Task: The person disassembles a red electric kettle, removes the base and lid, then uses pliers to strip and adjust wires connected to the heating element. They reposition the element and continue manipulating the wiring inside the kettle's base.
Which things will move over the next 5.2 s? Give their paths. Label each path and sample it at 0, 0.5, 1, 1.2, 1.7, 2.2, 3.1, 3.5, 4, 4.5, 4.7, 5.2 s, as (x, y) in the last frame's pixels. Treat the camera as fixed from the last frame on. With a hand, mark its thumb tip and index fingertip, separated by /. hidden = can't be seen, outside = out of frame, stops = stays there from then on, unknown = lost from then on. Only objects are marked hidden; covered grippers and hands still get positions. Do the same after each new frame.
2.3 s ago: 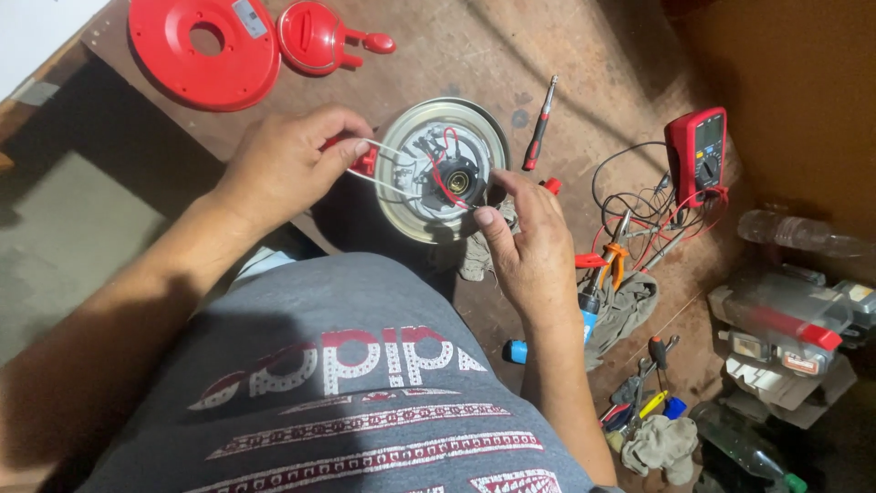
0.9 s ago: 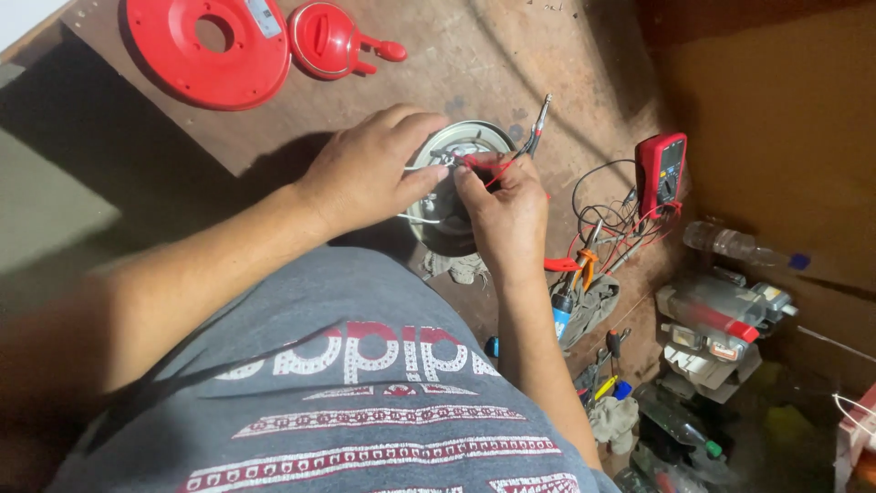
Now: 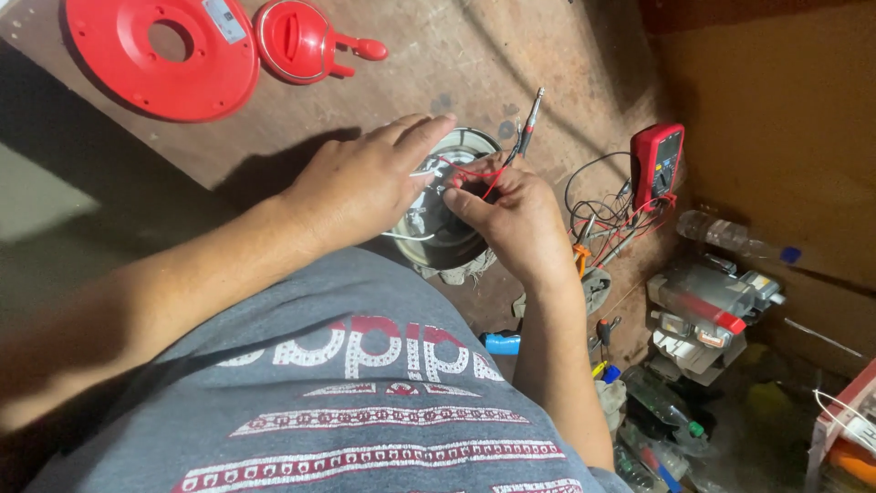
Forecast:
red electric kettle body with exposed metal base: (446, 196) (450, 205) (446, 213) (446, 214) (446, 213) (445, 211) (446, 205) (450, 199) (453, 200) (448, 196) stops
black round kettle connector with red wires: (469, 185) (466, 194) (452, 223) (438, 214) (435, 223) (432, 224) (465, 215) (462, 206) (460, 208) (454, 203) stops
left hand: (425, 177)/(454, 114) (446, 180)/(436, 184) (426, 205)/(414, 210) (436, 211)/(416, 218) (418, 203)/(429, 181) (423, 195)/(430, 174) (428, 211)/(423, 204) (423, 199)/(422, 184) (414, 200)/(412, 203) (410, 201)/(415, 208) (421, 193)/(422, 198) (420, 197)/(423, 190)
right hand: (447, 198)/(449, 185) (453, 190)/(450, 193) (454, 232)/(452, 216) (438, 230)/(441, 207) (450, 232)/(441, 219) (444, 234)/(440, 218) (455, 234)/(491, 204) (436, 220)/(471, 172) (441, 214)/(463, 183) (436, 208)/(458, 180) stops

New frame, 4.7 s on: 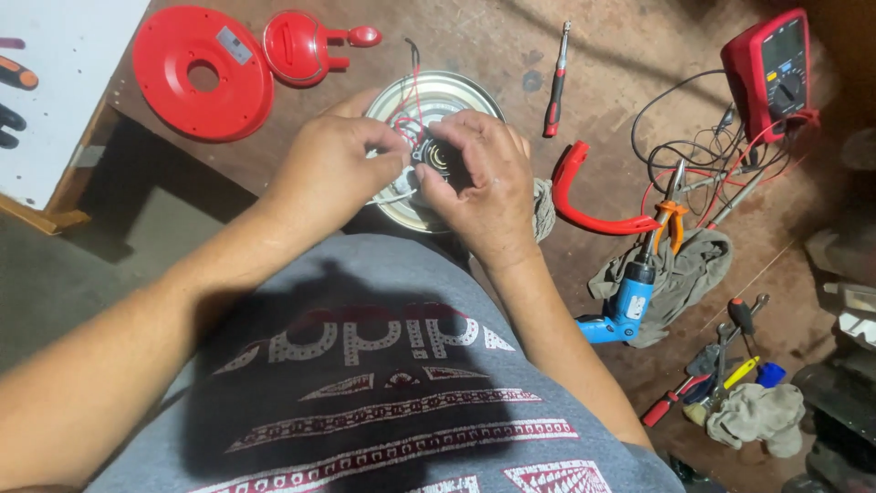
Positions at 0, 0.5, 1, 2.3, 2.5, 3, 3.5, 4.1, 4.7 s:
left hand: (404, 156)/(409, 162) (406, 161)/(408, 153) (401, 175)/(394, 164) (401, 156)/(401, 140) (398, 155)/(399, 152) (407, 153)/(401, 152) (405, 152)/(399, 151) stops

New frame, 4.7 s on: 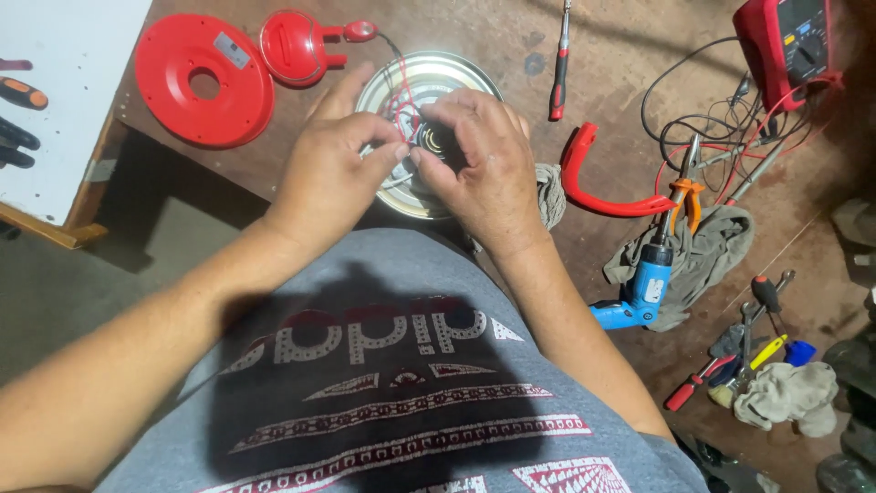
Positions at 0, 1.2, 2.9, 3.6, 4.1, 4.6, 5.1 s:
red electric kettle body with exposed metal base: (428, 134) (421, 113) (408, 108) (463, 120) (468, 130) (474, 129) (478, 131)
orange-handled needle-nose pliers: (686, 188) (686, 188) (686, 188) (743, 203) (514, 252) (509, 240) (515, 233)
black round kettle connector with red wires: (433, 138) (416, 120) (405, 101) (472, 127) (483, 138) (492, 137) (499, 141)
left hand: (404, 148)/(399, 150) (372, 147)/(402, 67) (378, 131)/(381, 126) (447, 149)/(441, 140) (434, 143)/(433, 161) (448, 145)/(435, 161) (456, 175)/(488, 143)
right hand: (415, 153)/(424, 112) (415, 138)/(394, 105) (684, 300)/(694, 297) (742, 213)/(740, 234) (509, 295)/(522, 298) (512, 292)/(520, 267) (515, 274)/(534, 260)

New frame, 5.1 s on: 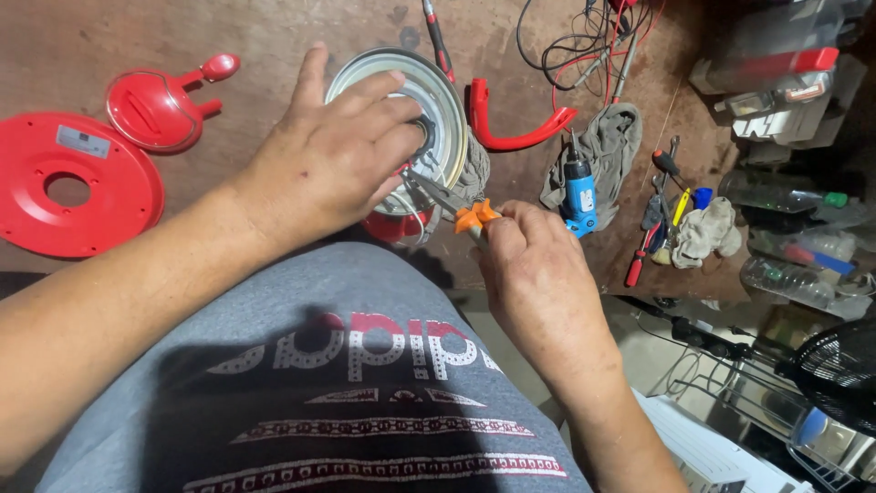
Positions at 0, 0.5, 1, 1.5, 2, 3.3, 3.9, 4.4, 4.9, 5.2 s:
orange-handled needle-nose pliers: (474, 216) (488, 198) (484, 190) (486, 192) (494, 190) (487, 167) (480, 166) (488, 160) (484, 153) (481, 157)
black round kettle connector with red wires: (419, 136) (419, 131) (412, 128) (408, 133) (415, 135) (407, 123) (402, 124) (405, 113) stops
left hand: (391, 181)/(411, 142) (385, 177)/(408, 143) (393, 161)/(398, 152) (398, 159)/(375, 173) (404, 176)/(395, 168) (392, 183)/(401, 149) (399, 149)/(406, 103) (409, 148)/(409, 88) (394, 139)/(413, 80) (396, 145)/(414, 89)
right hand: (485, 249)/(496, 229) (503, 231)/(502, 208) (508, 228)/(503, 200) (495, 224)/(502, 201) (519, 218)/(510, 200) (498, 191)/(488, 170) (497, 181)/(476, 169) (493, 177)/(487, 169) (490, 175)/(478, 160) (489, 176)/(474, 162)

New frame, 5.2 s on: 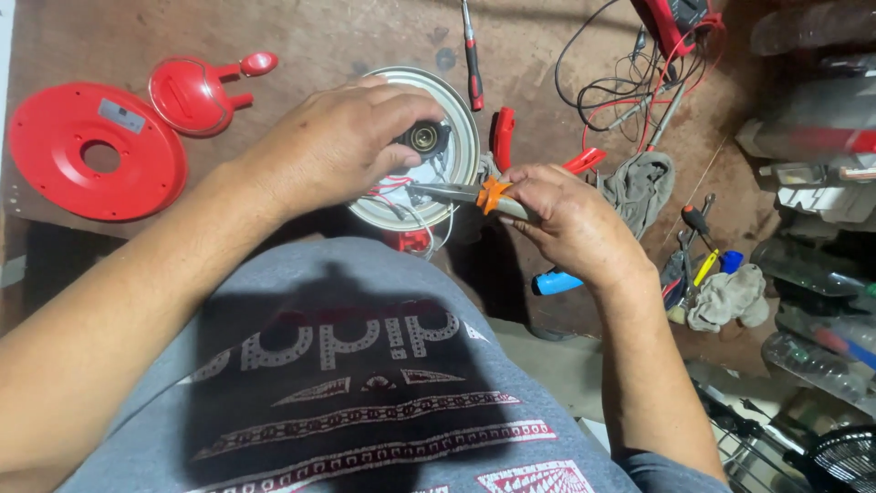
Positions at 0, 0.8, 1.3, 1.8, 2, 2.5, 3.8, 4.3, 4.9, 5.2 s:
red electric kettle body with exposed metal base: (408, 148) (415, 151) (414, 148) (415, 162) (416, 156) (420, 155) (424, 157) (419, 160) (420, 169) (421, 175)
orange-handled needle-nose pliers: (491, 196) (491, 194) (488, 196) (486, 218) (488, 212) (496, 205) (479, 270) (465, 267) (458, 274) (498, 270)
black round kettle connector with red wires: (424, 137) (425, 139) (421, 141) (426, 164) (425, 156) (436, 156) (452, 157) (453, 163) (453, 172) (454, 178)
left hand: (412, 169)/(437, 119) (413, 168)/(437, 118) (411, 175)/(435, 120) (412, 204)/(442, 146) (415, 192)/(440, 140) (423, 192)/(450, 140) (433, 193)/(457, 144) (430, 196)/(458, 145) (430, 202)/(448, 166) (426, 210)/(448, 171)
right hand: (497, 215)/(486, 197) (498, 213)/(489, 196) (524, 222)/(505, 201) (526, 245)/(516, 231) (523, 237)/(514, 224) (495, 245)/(528, 212) (494, 303)/(476, 304) (479, 282)/(437, 302) (469, 299)/(432, 301) (502, 299)/(495, 258)

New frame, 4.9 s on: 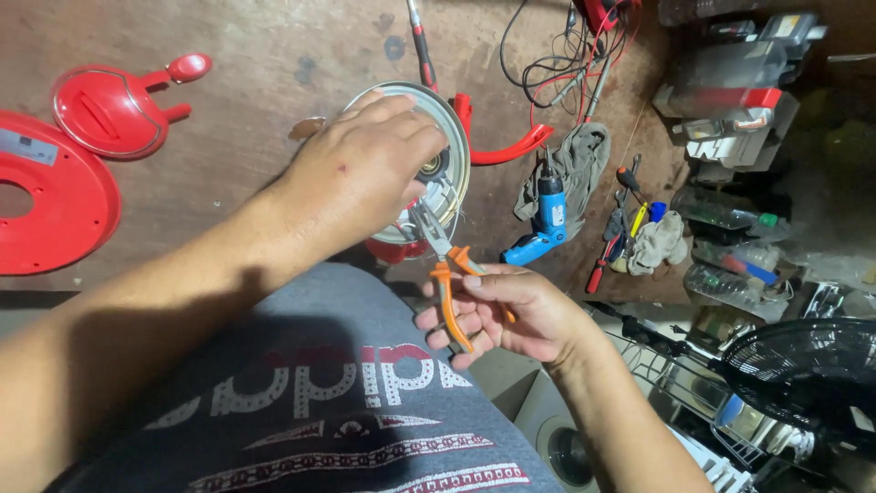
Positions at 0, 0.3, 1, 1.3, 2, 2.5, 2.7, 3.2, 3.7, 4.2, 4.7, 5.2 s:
red electric kettle body with exposed metal base: (398, 164) (400, 170) (400, 167) (401, 168) (400, 168) (400, 168) (403, 171) (411, 182) (398, 175) (411, 176) stops
orange-handled needle-nose pliers: (449, 263) (483, 254) (480, 218) (480, 210) (475, 211) (518, 227) (488, 217) hidden hidden hidden hidden (501, 236)
black round kettle connector with red wires: (431, 163) (433, 169) (432, 168) (433, 170) (432, 170) (426, 167) (427, 166) (425, 176) (417, 180) (430, 176) stops
left hand: (410, 196)/(427, 158) (407, 204)/(427, 163) (411, 205)/(433, 163) (411, 203)/(432, 165) (412, 206)/(434, 164) (408, 197)/(438, 155) (419, 184)/(447, 143) (357, 189)/(352, 158) (366, 224)/(359, 199) (364, 198)/(361, 205) (375, 228)/(366, 208) (356, 199)/(360, 195)
right hand: (466, 285)/(426, 293) (492, 280)/(476, 241) (500, 227)/(497, 213) (517, 222)/(470, 177) (483, 219)/(481, 190) (523, 244)/(514, 230) (476, 225)/(484, 219) (463, 199)/(492, 158) (383, 204)/(383, 157) (390, 205)/(394, 161) (389, 207)/(390, 171) (389, 203)/(392, 171)

